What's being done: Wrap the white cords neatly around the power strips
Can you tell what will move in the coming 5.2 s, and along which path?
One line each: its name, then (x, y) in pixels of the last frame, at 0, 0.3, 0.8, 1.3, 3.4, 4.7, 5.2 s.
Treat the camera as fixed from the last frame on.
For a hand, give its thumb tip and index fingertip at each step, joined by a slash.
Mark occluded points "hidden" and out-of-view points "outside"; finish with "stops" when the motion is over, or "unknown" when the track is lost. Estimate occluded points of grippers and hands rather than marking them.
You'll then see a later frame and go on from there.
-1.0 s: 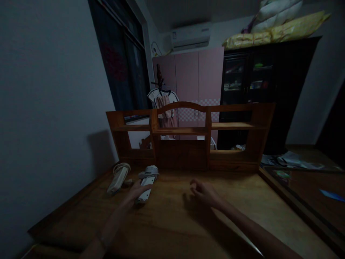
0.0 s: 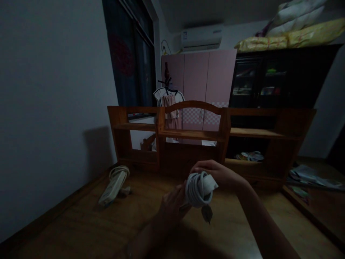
white power strip with grey-white cord: (196, 190) (203, 209) (190, 190) (183, 186) (176, 191) (178, 197) (176, 192)
left hand: (190, 202)/(188, 184) (186, 204)/(197, 199) (181, 196)/(183, 179) (186, 195)/(180, 189) unknown
right hand: (198, 170)/(193, 174) (200, 177)/(198, 182) (199, 171)/(206, 187) (200, 195)/(205, 197) (229, 166)/(232, 170) unknown

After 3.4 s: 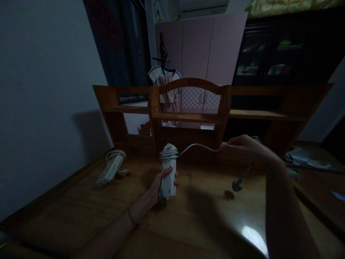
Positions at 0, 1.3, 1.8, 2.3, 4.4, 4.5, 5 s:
white power strip with grey-white cord: (169, 173) (172, 178) (169, 173) (170, 174) (174, 183) (172, 178) (177, 192)

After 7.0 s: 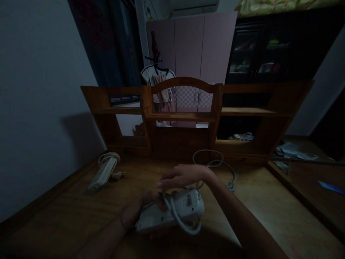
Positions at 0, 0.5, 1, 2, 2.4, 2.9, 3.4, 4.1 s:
white power strip with grey-white cord: (171, 212) (171, 216) (165, 177) (161, 172) (170, 183) (170, 204) (171, 208) (164, 214)
right hand: (162, 188)/(163, 189) (164, 191)/(168, 192) (188, 168)/(193, 163) (239, 113)/(235, 119) (255, 123)/(251, 121) (247, 141)/(252, 144) (228, 146)/(227, 142) (185, 196)/(180, 195)

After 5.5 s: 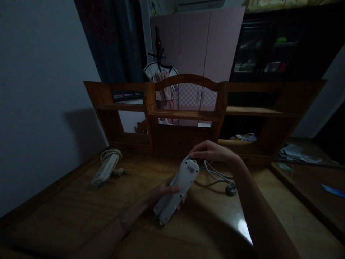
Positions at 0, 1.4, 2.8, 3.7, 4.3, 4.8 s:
white power strip with grey-white cord: (177, 191) (165, 168) (180, 178) (171, 169) (173, 172) (183, 182)
left hand: (180, 189)/(187, 181) (167, 164)/(164, 156) (185, 185)/(178, 164) (177, 171)/(163, 154) (179, 176)/(165, 155) (184, 191)/(176, 163)
right hand: (193, 157)/(189, 159) (186, 149)/(187, 152) (177, 172)/(179, 171) (202, 166)/(198, 162) (198, 161)/(188, 152) (194, 150)/(191, 152)

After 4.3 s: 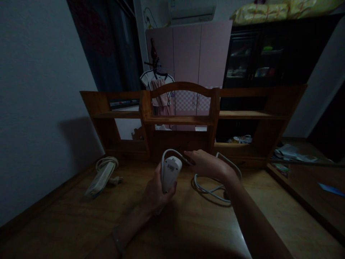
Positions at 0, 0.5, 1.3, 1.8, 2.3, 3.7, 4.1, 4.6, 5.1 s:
white power strip with grey-white cord: (170, 178) (179, 188) (174, 182) (173, 182) (172, 180) (184, 192) (177, 183) (157, 177) (163, 173)
left hand: (175, 182)/(161, 161) (181, 198)/(172, 169) (179, 190)/(168, 164) (178, 190)/(167, 166) (176, 190)/(162, 166) (182, 208)/(188, 185) (179, 194)/(168, 169) (162, 167)/(152, 156) (167, 178)/(163, 158)
right hand: (194, 165)/(184, 157) (188, 155)/(185, 157) (185, 149)/(184, 153) (183, 146)/(181, 149) (180, 149)/(180, 156) (188, 184)/(190, 179) (175, 166)/(172, 169) (175, 161)/(175, 164) (183, 164)/(183, 168)

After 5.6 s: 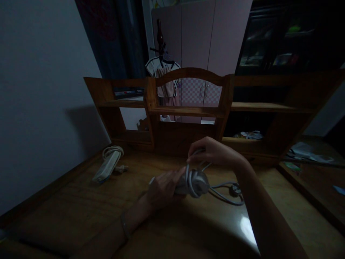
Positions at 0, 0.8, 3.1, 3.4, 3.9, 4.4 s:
white power strip with grey-white cord: (184, 183) (161, 161) (155, 158) (163, 162) (156, 161) (170, 163)
left hand: (187, 195)/(184, 169) (167, 159)/(155, 147) (163, 159)/(145, 147) (169, 168)/(154, 151) (161, 155)/(150, 146) (172, 169)/(165, 150)
right hand: (190, 161)/(189, 162) (183, 154)/(184, 156) (224, 148)/(222, 147) (175, 161)/(167, 145) (177, 156)/(178, 157) (183, 157)/(185, 159)

